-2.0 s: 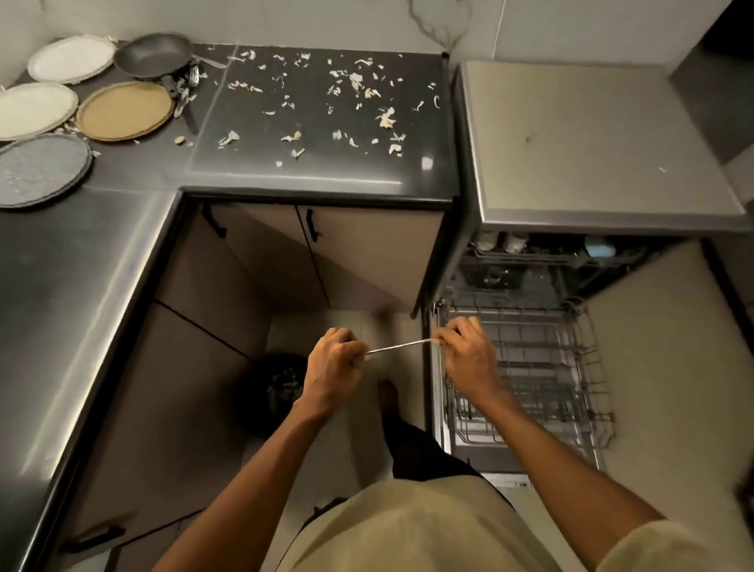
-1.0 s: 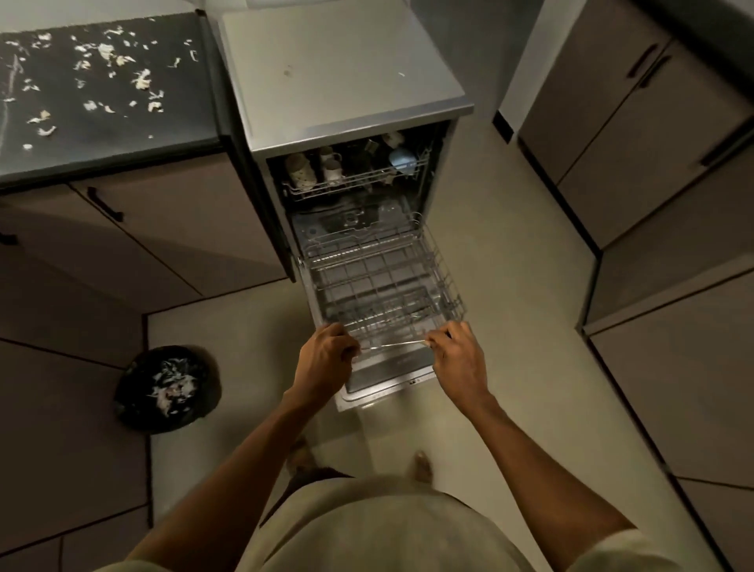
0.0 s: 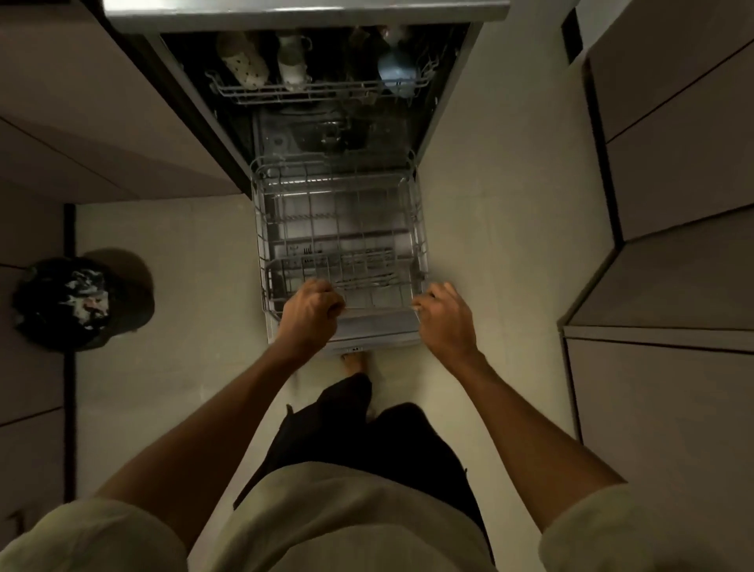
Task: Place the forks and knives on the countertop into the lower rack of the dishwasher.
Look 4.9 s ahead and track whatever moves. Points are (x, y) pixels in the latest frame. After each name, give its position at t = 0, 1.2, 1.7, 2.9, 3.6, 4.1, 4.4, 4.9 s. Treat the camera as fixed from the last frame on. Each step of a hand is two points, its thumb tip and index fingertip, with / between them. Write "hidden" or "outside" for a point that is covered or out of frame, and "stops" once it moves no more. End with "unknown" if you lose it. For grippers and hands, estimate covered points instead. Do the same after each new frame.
slim steel table knife: (378, 309) (368, 273) (368, 273) hidden hidden hidden hidden hidden
left hand: (333, 307)/(337, 309) (343, 275)/(347, 274) (343, 277)/(346, 276) (325, 250)/(315, 225) (27, 203)/outside outside outside outside
right hand: (427, 308)/(419, 306) (397, 274)/(393, 271) (395, 277)/(391, 271) (353, 250)/(354, 222) (71, 215)/(59, 150) outside outside outside

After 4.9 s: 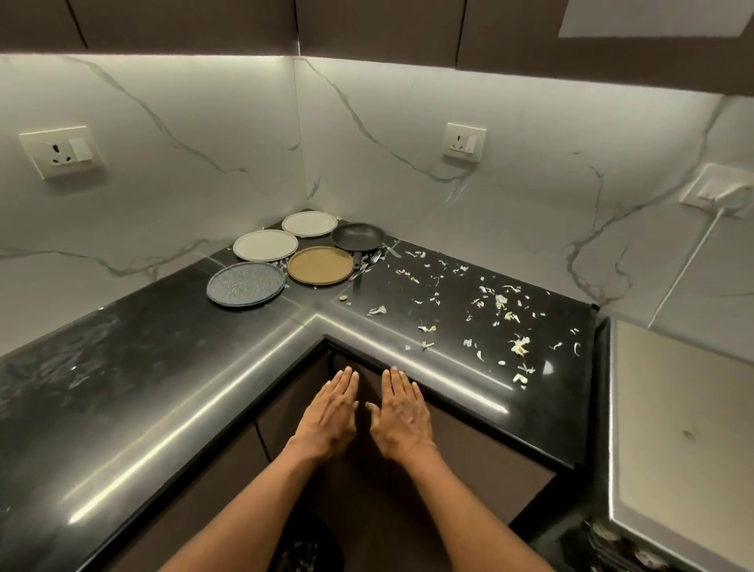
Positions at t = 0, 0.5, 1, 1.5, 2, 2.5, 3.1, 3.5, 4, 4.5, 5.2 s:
steel fork: (371, 262) (371, 262) (371, 262) (371, 262) (373, 280) (377, 300) (381, 312) (397, 295) (408, 301) (432, 358) outside
left hand: (353, 397)/(352, 365) (364, 335)/(362, 314) (354, 289)/(351, 281) (349, 294)/(350, 280) (359, 293)/(360, 278) (362, 298)/(368, 291) (368, 304)/(370, 301) (382, 297)/(385, 294) (403, 310)/(405, 308) (417, 356)/(425, 345) outside
right hand: (371, 398)/(390, 363) (375, 344)/(389, 322) (360, 291)/(366, 276) (359, 274)/(360, 257) (382, 284)/(374, 277) (389, 306)/(383, 301) (394, 308)/(393, 302) (399, 286)/(400, 295) (411, 300)/(411, 307) (446, 370)/(445, 372) outside

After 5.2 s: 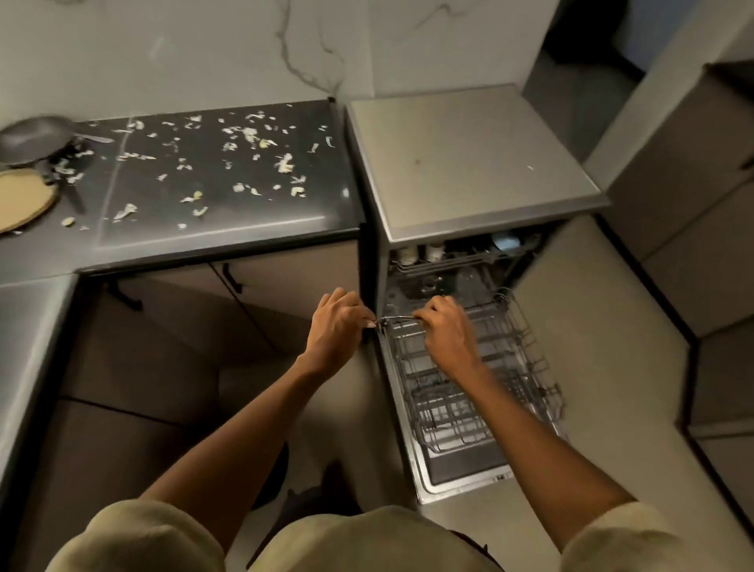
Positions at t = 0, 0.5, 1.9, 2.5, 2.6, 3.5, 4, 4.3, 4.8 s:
steel fork: (398, 318) (562, 413) (575, 369) (528, 380) (521, 382) (501, 390) stops
left hand: (364, 319)/(369, 323) (524, 416)/(532, 421) (544, 383)/(550, 380) (504, 388)/(507, 388) (500, 387)/(502, 387) (482, 393)/(482, 392) (478, 395)/(480, 395) stops
right hand: (426, 327)/(416, 321) (597, 423)/(587, 416) (596, 372)/(590, 368) (544, 380)/(539, 379) (537, 382)/(531, 380) (516, 391)/(514, 390) stops

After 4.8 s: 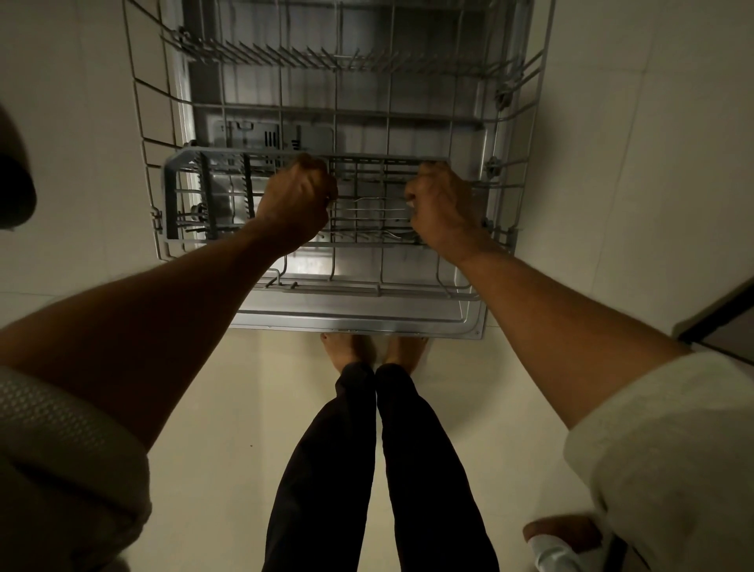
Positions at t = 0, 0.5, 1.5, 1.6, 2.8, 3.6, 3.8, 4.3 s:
left hand: (319, 203)/(329, 198) (317, 206)/(329, 197) (190, 123)/outside (11, 24)/outside unknown
right hand: (420, 208)/(415, 206) (424, 210)/(417, 202) (252, 89)/outside outside unknown

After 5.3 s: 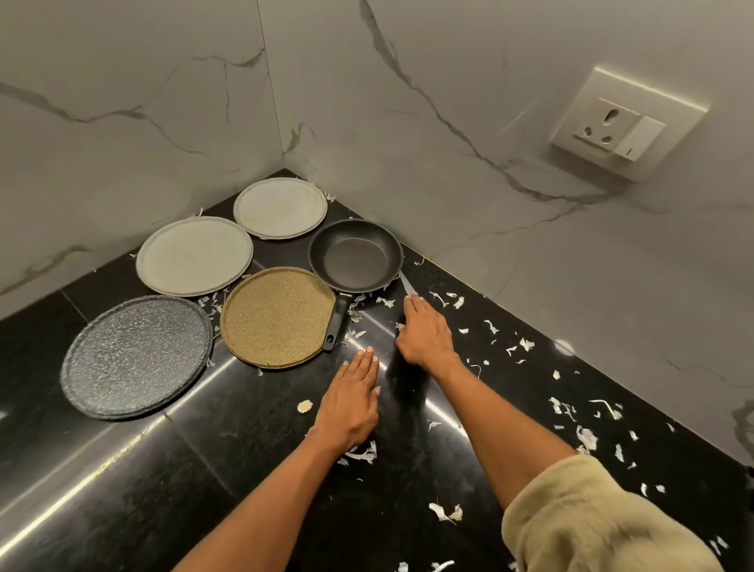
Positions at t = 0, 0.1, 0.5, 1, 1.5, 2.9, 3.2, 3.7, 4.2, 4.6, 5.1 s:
steel table knife: (406, 284) (406, 282) (401, 300) (398, 313) (386, 325) (470, 571) outside outside outside hidden hidden
left hand: (377, 383)/(374, 348) (377, 383)/(375, 347) (375, 386)/(374, 350) (374, 385)/(375, 351) (374, 385)/(376, 351) outside outside outside outside unknown
right hand: (401, 326)/(408, 294) (397, 321)/(406, 290) (403, 335)/(403, 335) (396, 338)/(409, 336) (397, 349)/(407, 344) outside outside outside unknown

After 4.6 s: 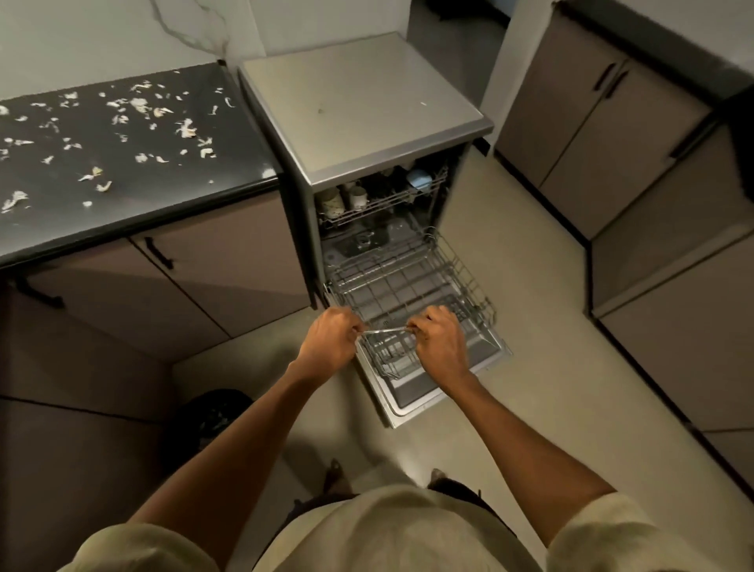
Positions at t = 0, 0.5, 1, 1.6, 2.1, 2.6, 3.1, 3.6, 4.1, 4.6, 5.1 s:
steel table knife: (385, 330) (499, 351) (522, 334) (492, 290) (463, 295) (445, 304) (439, 312) stops
left hand: (351, 331)/(362, 335) (456, 355)/(470, 364) (491, 338)/(501, 339) (467, 299)/(473, 298) (446, 302)/(448, 301) (428, 313)/(432, 312) (424, 321)/(427, 319) stops
right hand: (422, 335)/(415, 331) (529, 355)/(523, 350) (553, 336)/(545, 331) (516, 285)/(512, 283) (483, 292)/(477, 291) (462, 300)/(457, 300) (457, 307)/(452, 306) stops

